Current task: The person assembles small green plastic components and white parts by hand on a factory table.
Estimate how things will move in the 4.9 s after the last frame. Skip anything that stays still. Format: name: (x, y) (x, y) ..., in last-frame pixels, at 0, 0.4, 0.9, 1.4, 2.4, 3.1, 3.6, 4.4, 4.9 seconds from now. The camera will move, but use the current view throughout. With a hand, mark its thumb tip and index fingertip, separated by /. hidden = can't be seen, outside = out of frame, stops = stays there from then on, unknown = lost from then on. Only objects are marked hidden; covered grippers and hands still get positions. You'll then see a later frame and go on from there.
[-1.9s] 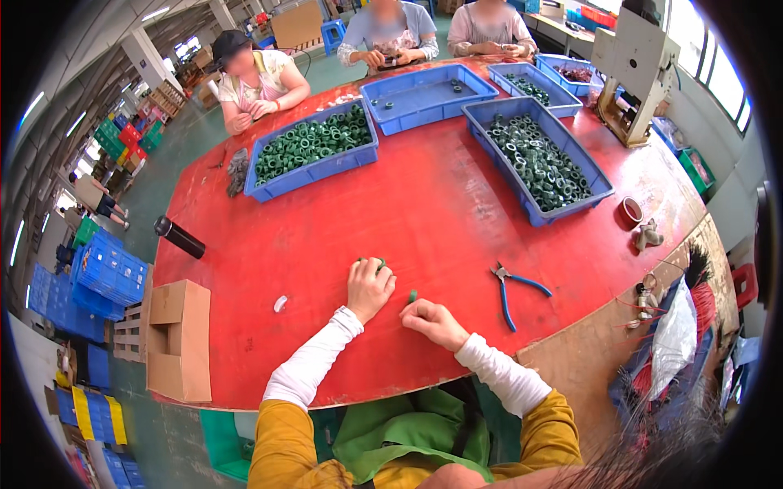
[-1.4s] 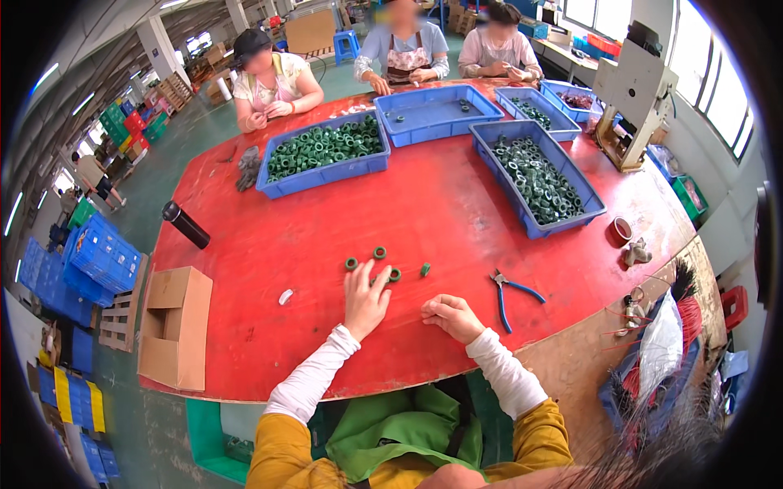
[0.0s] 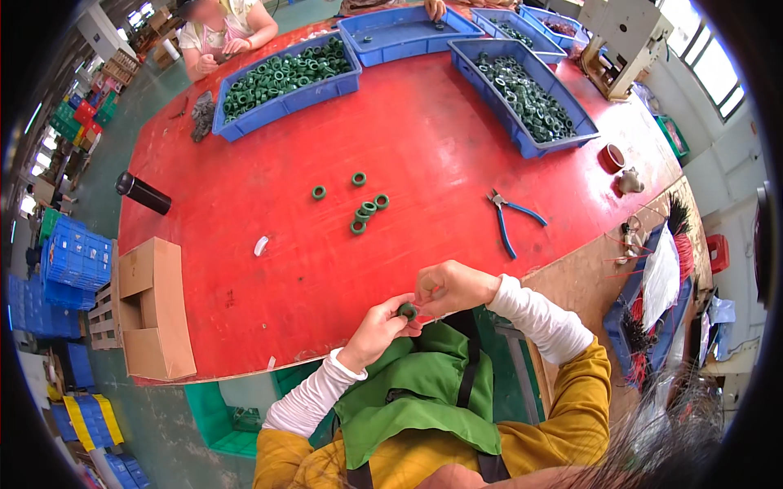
green ring: (406, 313) (415, 322) (416, 326) (412, 335) (416, 333) (413, 321) (415, 314) (413, 303) (424, 322)
white tape strip bundle: (422, 297) (433, 306) (431, 315) (424, 311) (417, 320) (414, 326) (420, 324) (432, 326) (439, 298)
left hand: (408, 318)/(420, 297) (415, 328)/(429, 313) (421, 329)/(429, 319) (412, 338)/(411, 324) (409, 332)/(412, 325) (404, 323)/(409, 315) (406, 313)/(410, 307) (404, 302)/(406, 296) (417, 322)/(421, 313)
right hand: (428, 309)/(429, 303) (434, 322)/(434, 313) (431, 329)/(434, 320) (426, 316)/(426, 319) (421, 320)/(413, 311) (421, 322)/(410, 301) (425, 328)/(423, 307) (426, 328)/(435, 318) (438, 299)/(446, 288)

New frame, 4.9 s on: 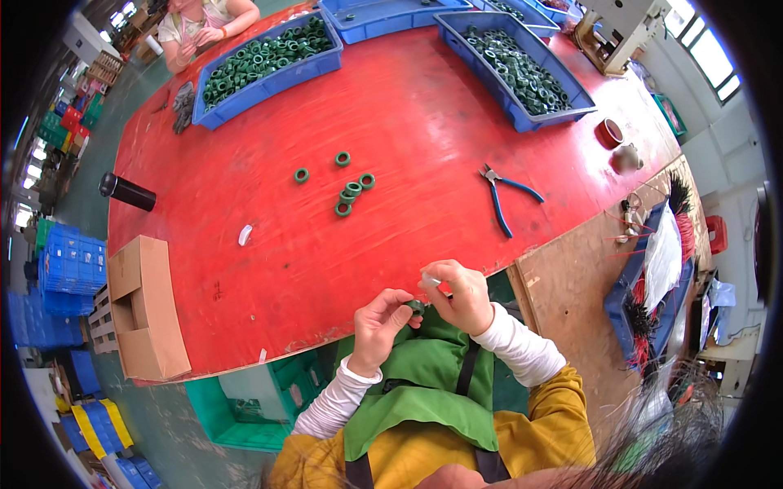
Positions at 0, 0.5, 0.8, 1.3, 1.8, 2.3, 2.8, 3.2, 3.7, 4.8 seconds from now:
green ring: (416, 307) (418, 310) (414, 304) (410, 299) (401, 282) (406, 294) (414, 307) (400, 308) (399, 316) (408, 297)
white tape strip bundle: (431, 281) (419, 291) (416, 300) (409, 310) (417, 307) (444, 269) (426, 277) (408, 294) (409, 304) (400, 308)
left hand: (409, 307)/(413, 298) (409, 311)/(414, 299) (407, 306)/(412, 295) (399, 298)/(404, 289) (390, 283)/(392, 274) (398, 295)/(400, 286) (404, 307)/(411, 297) (388, 303)/(397, 294) (383, 308)/(396, 299) (391, 297)/(400, 286)
right hand: (429, 282)/(437, 271) (424, 298)/(414, 279) (427, 303)/(416, 281) (426, 303)/(422, 283) (417, 313)/(421, 306) (442, 279)/(452, 266) (421, 282)/(428, 272) (428, 303)/(415, 268) (419, 315)/(406, 293) (414, 311)/(412, 293)

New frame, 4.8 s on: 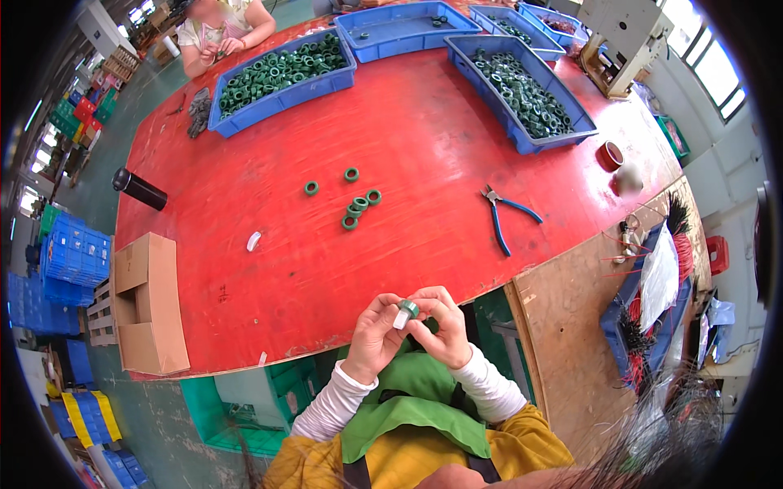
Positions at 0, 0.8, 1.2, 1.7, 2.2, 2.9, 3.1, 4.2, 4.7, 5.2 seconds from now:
green ring: (409, 309) (407, 299) (409, 289) (409, 302) (408, 305) (409, 316) (410, 324) (404, 300) (408, 302) (415, 314)
white tape strip bundle: (400, 319) (410, 311) (412, 317) (420, 288) (420, 315) (421, 301) (417, 306) (413, 325) (433, 303) (423, 293)
left hand: (392, 308)/(402, 298) (397, 301)/(404, 291) (399, 293)/(400, 285) (407, 307)/(406, 298) (402, 303)/(406, 298) (408, 320)/(408, 311) (407, 322)/(411, 315) (394, 301)/(397, 294) (400, 303)/(402, 294) (409, 313)/(411, 303)
right hand: (414, 323)/(413, 305) (417, 312)/(415, 300) (416, 316)/(416, 309) (426, 288)/(428, 280) (424, 311)/(427, 305) (425, 302)/(431, 292) (420, 306)/(420, 302) (414, 323)/(421, 318) (427, 305)/(437, 295) (423, 301)/(429, 284)

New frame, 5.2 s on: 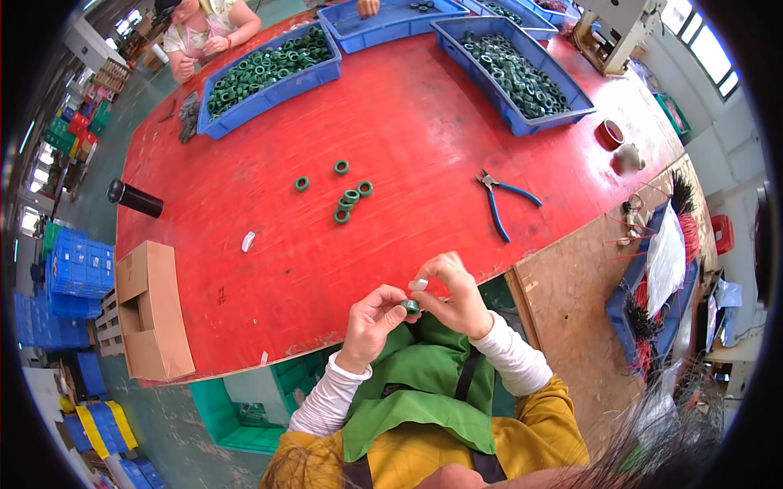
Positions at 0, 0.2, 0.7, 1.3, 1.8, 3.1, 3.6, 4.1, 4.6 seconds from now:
green ring: (411, 307) (414, 307) (408, 297) (409, 289) (411, 282) (413, 298) (413, 283) (409, 293) (407, 274)
white tape strip bundle: (418, 285) (413, 293) (408, 309) (411, 309) (424, 312) (413, 290) (414, 291) (410, 295) (434, 283)
left hand: (405, 306)/(407, 296) (404, 306)/(409, 297) (400, 295)/(404, 287) (398, 289)/(405, 282) (400, 281)/(402, 274) (405, 295)/(410, 286) (404, 282)/(410, 273) (398, 284)/(405, 278) (397, 275)/(401, 267)
right hand: (419, 293)/(424, 275) (422, 292)/(408, 284) (418, 299)/(411, 280) (418, 308)/(418, 301) (425, 308)/(428, 304) (429, 299)/(422, 286) (427, 289)/(430, 273) (411, 300)/(414, 283) (428, 287)/(436, 274)

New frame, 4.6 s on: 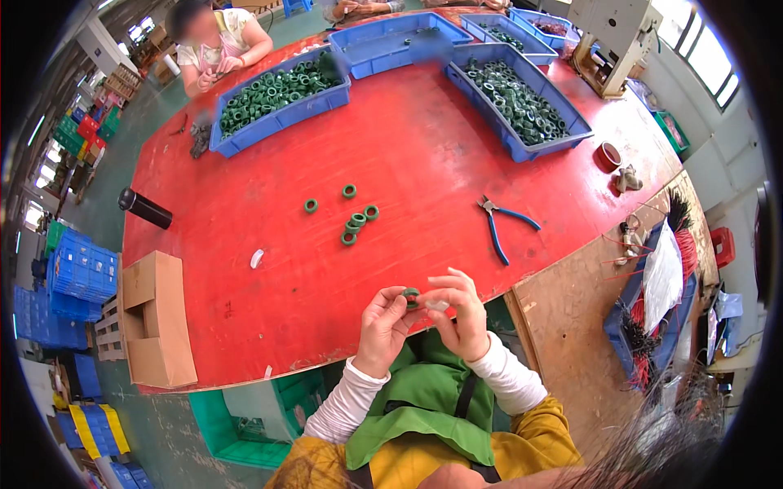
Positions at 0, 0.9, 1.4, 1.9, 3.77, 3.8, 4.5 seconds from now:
green ring: (410, 297) (422, 321) (427, 324) (423, 320) (432, 326) (432, 326) (429, 320)
white tape strip bundle: (436, 306) (441, 300) (431, 308) (424, 330) (447, 299) (444, 303) (429, 328)
left hand: (401, 298)/(405, 290) (416, 320)/(423, 313) (418, 323)/(426, 314) (418, 318)/(424, 310) (425, 323)/(431, 316) (426, 323)/(432, 316) (420, 322)/(425, 313)
right hand: (430, 309)/(438, 297) (440, 300)/(447, 291) (436, 312)/(424, 300) (432, 321)/(428, 300) (447, 298)/(453, 290) (446, 300)/(451, 292) (437, 326)/(435, 315)

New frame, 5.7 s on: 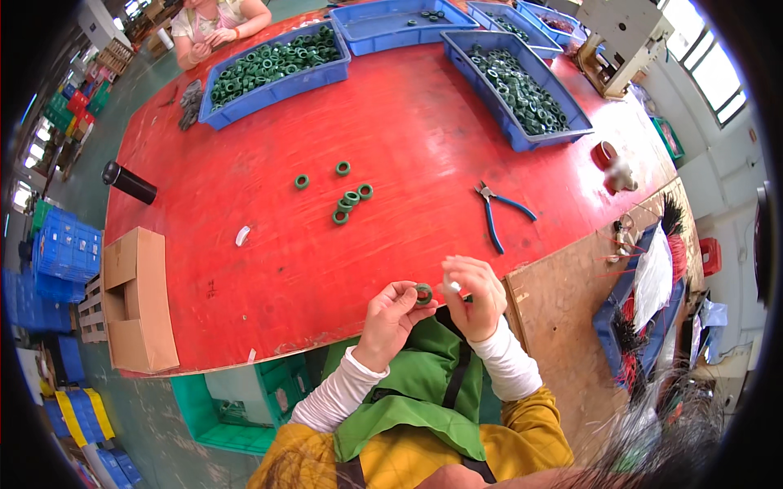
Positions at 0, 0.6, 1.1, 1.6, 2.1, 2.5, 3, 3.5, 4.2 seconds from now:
green ring: (422, 295) (423, 291) (423, 308) (406, 306) (397, 309) (404, 314) (405, 302) (404, 292) (407, 277)
white tape strip bundle: (450, 287) (464, 291) (443, 261) (411, 294) (414, 300) (423, 300) (402, 306) (401, 299) (417, 296)
left hand: (411, 287)/(417, 283) (413, 290)/(418, 284) (418, 307)/(423, 301) (393, 299)/(405, 294) (382, 299)/(397, 296) (389, 303)/(407, 300) (386, 296)/(398, 288) (391, 289)/(398, 283) (396, 278)/(399, 274)
right hand: (445, 284)/(454, 278) (451, 296)/(468, 283) (440, 268)/(442, 265) (435, 295)/(430, 269) (423, 306)/(412, 283) (432, 304)/(424, 291) (416, 308)/(410, 285) (413, 311)/(418, 281) (415, 303)/(424, 292)

